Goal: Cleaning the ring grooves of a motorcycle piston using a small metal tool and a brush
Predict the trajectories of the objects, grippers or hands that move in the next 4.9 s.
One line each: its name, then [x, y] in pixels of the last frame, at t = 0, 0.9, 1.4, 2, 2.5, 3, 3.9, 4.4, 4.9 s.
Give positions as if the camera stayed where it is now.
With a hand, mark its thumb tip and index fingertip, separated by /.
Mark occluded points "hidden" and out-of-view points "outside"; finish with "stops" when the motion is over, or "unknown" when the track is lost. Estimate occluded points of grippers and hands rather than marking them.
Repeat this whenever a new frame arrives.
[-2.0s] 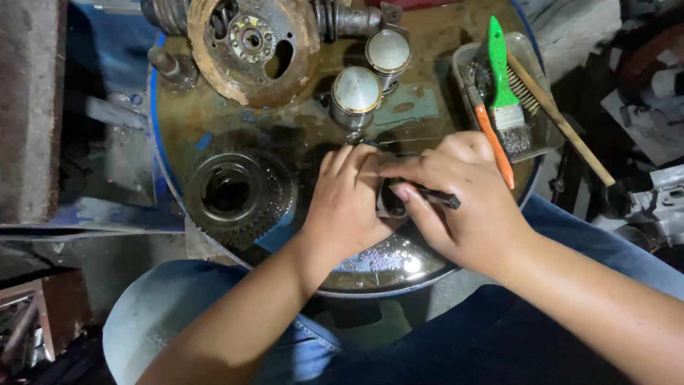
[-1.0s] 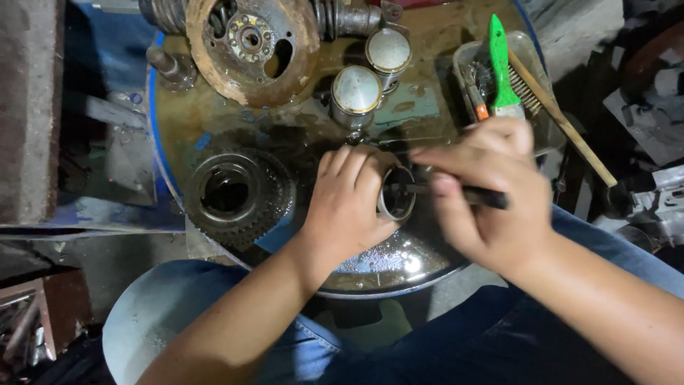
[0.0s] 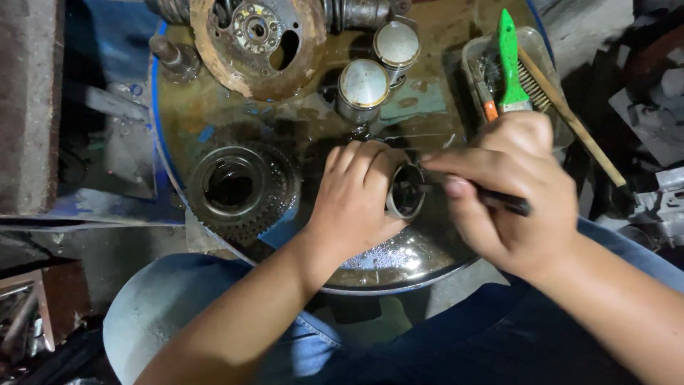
thin black brush: [462, 192] [548, 138] [548, 129] [556, 118] [537, 135] [533, 138] [539, 147] hidden hidden
left hand: [412, 200]/[400, 158] [414, 194]/[401, 155] [409, 195]/[397, 154] [412, 200]/[398, 159] [413, 200]/[396, 161] [412, 196]/[402, 151] [414, 186]/[409, 154] [417, 186]/[407, 150] [427, 193]/[403, 147]
right hand: [453, 181]/[431, 163] [641, 117]/[568, 124] [658, 114]/[604, 113] [650, 85]/[609, 77] [626, 108]/[599, 110] [642, 115]/[588, 116] [663, 115]/[597, 122] unknown

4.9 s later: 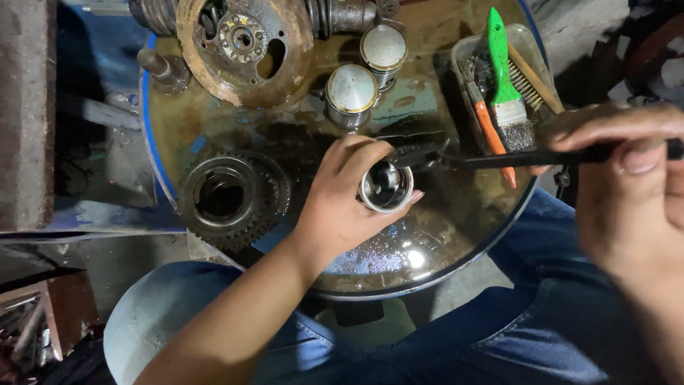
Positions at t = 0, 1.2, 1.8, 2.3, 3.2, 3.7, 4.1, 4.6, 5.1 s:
silver metal piston: [386, 186] [385, 195] [386, 198] [389, 185] [393, 172] [389, 163] [391, 169] [387, 182] [392, 174]
thin black brush: hidden [450, 208] [441, 200] [477, 179] [478, 176] [468, 184] [465, 186] [448, 207] [449, 193]
left hand: [418, 197]/[391, 152] [406, 213]/[395, 171] [409, 211]/[395, 170] [422, 208]/[387, 158] [410, 193]/[383, 147] [392, 187]/[387, 131] [388, 203]/[395, 133] [401, 208]/[380, 148] [403, 196]/[392, 139]

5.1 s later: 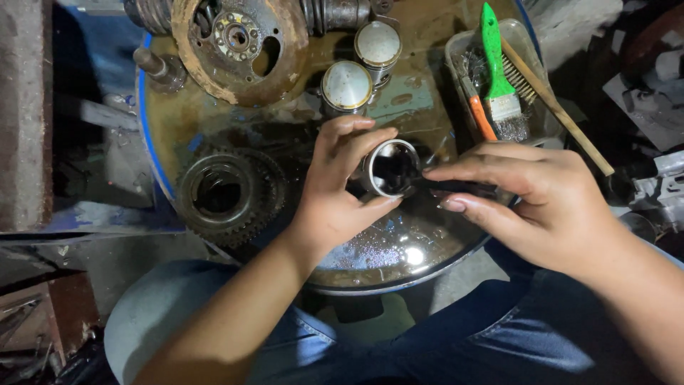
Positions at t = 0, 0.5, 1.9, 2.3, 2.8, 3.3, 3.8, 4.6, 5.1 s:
silver metal piston: [388, 169] [378, 165] [380, 181] [378, 180] [380, 177] [381, 181] [381, 181] [384, 185] [382, 191]
thin black brush: [444, 185] [512, 156] [433, 177] [425, 182] [447, 174] [424, 185] [445, 172] [447, 182] [445, 184]
left hand: [400, 190]/[387, 134] [385, 190]/[379, 121] [394, 200]/[384, 148] [393, 200]/[380, 145] [396, 199]/[382, 144] [398, 203]/[383, 146] [398, 206]/[384, 150] [398, 208]/[389, 157] [396, 213]/[390, 166]
right hand: [450, 204]/[434, 173] [596, 159]/[536, 146] [461, 159]/[444, 163] [435, 175]/[423, 172] [461, 165]/[446, 169] [438, 178]/[427, 176] [458, 160]/[443, 166] [468, 173]/[448, 173] [460, 176]/[444, 176]

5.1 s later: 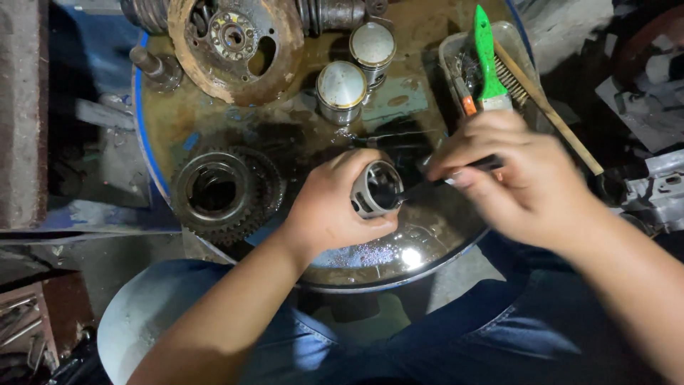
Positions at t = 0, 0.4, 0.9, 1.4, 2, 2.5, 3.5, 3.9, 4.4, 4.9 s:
thin black brush: [439, 181] [452, 176] [438, 170] [449, 163] [455, 161] [451, 175] [451, 182] [430, 176] [439, 181] [448, 179]
right hand: [453, 173]/[438, 173] [471, 164]/[456, 168] [460, 157]/[439, 163] [477, 143]/[455, 154] [481, 136]/[460, 152] [465, 164]/[445, 171] [477, 168]/[446, 177] [445, 161]/[430, 170] [460, 167]/[439, 174] [459, 172]/[438, 176]

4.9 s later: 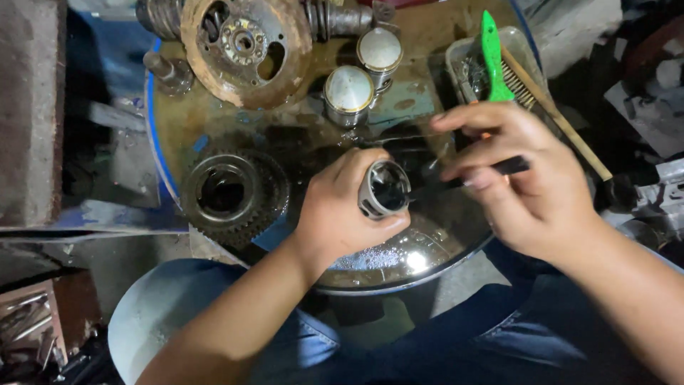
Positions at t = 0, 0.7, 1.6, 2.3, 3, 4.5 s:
thin black brush: [454, 184] [436, 182] [443, 178] [434, 183] [452, 178] [431, 182]
right hand: [465, 177]/[444, 181] [459, 167]/[439, 174] [472, 160]/[446, 172] [444, 170]/[426, 177] [459, 168]/[442, 174] [435, 176]/[421, 179]

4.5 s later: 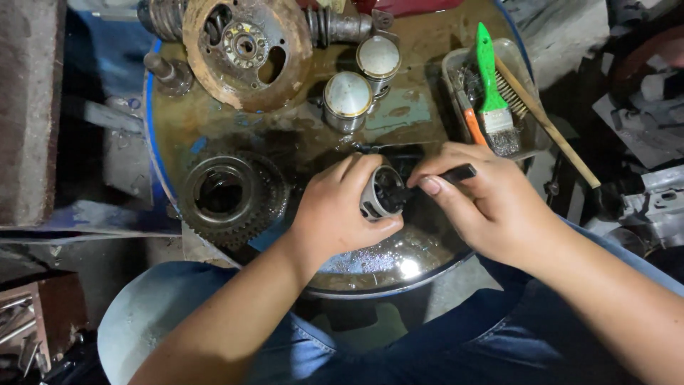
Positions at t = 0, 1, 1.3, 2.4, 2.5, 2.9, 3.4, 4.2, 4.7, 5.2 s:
thin black brush: [425, 186] [448, 183] [427, 186] [435, 180] [439, 178] [446, 175] [437, 180] [452, 177] [436, 182] [428, 187]
right hand: [429, 180]/[416, 183] [459, 173]/[440, 174] [425, 181]/[412, 187] [440, 172]/[427, 174] [447, 166]/[432, 172] [457, 161]/[442, 169] [450, 167]/[437, 175] [460, 163]/[446, 172] [447, 171]/[435, 175] [433, 180]/[422, 179]

